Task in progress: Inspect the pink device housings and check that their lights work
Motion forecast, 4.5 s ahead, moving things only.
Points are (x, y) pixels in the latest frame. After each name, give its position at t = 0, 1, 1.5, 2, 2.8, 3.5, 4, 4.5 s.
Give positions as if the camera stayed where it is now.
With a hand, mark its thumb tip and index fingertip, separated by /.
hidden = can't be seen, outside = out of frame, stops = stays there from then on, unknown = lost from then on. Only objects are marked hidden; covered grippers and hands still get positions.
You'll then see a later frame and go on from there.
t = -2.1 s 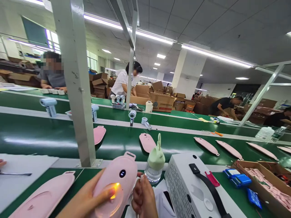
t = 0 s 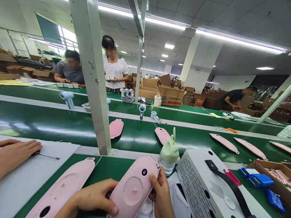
pink oval device housing: (134, 188) (151, 135) stops
pink oval device housing: (115, 128) (127, 120) (141, 171) (136, 189) (120, 192) (113, 196) (93, 195) (127, 203)
white charging cable: (158, 168) (147, 169) (156, 170) (150, 171) (130, 199) (128, 202) (139, 190) (148, 178)
left hand: (114, 215)/(121, 202) (131, 129)/(115, 121) (128, 164)/(118, 148) (127, 183)/(124, 178) (116, 189)/(112, 178) (114, 194)/(113, 180) (89, 188)/(84, 182) (125, 206)/(124, 186)
right hand: (150, 173)/(154, 166) (153, 169)/(140, 174) (156, 168)/(153, 165) (150, 172)/(145, 176) (130, 196)/(126, 206) (125, 202)/(127, 211) (127, 194)/(134, 202) (141, 181)/(140, 178)

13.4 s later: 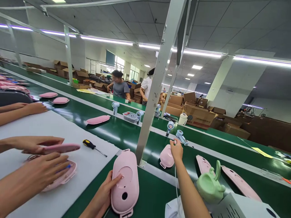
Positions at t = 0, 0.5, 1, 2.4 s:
pink oval device housing: (125, 182) (133, 177) (139, 201) (157, 215)
white charging cable: (175, 144) (161, 188) (178, 199) (186, 202)
left hand: (123, 172)/(122, 167) (132, 180)/(124, 168) (120, 200)/(121, 185) (163, 216)/(163, 192)
right hand: (169, 141)/(171, 140) (146, 195)/(152, 179) (169, 199)/(179, 187) (181, 199)/(187, 196)

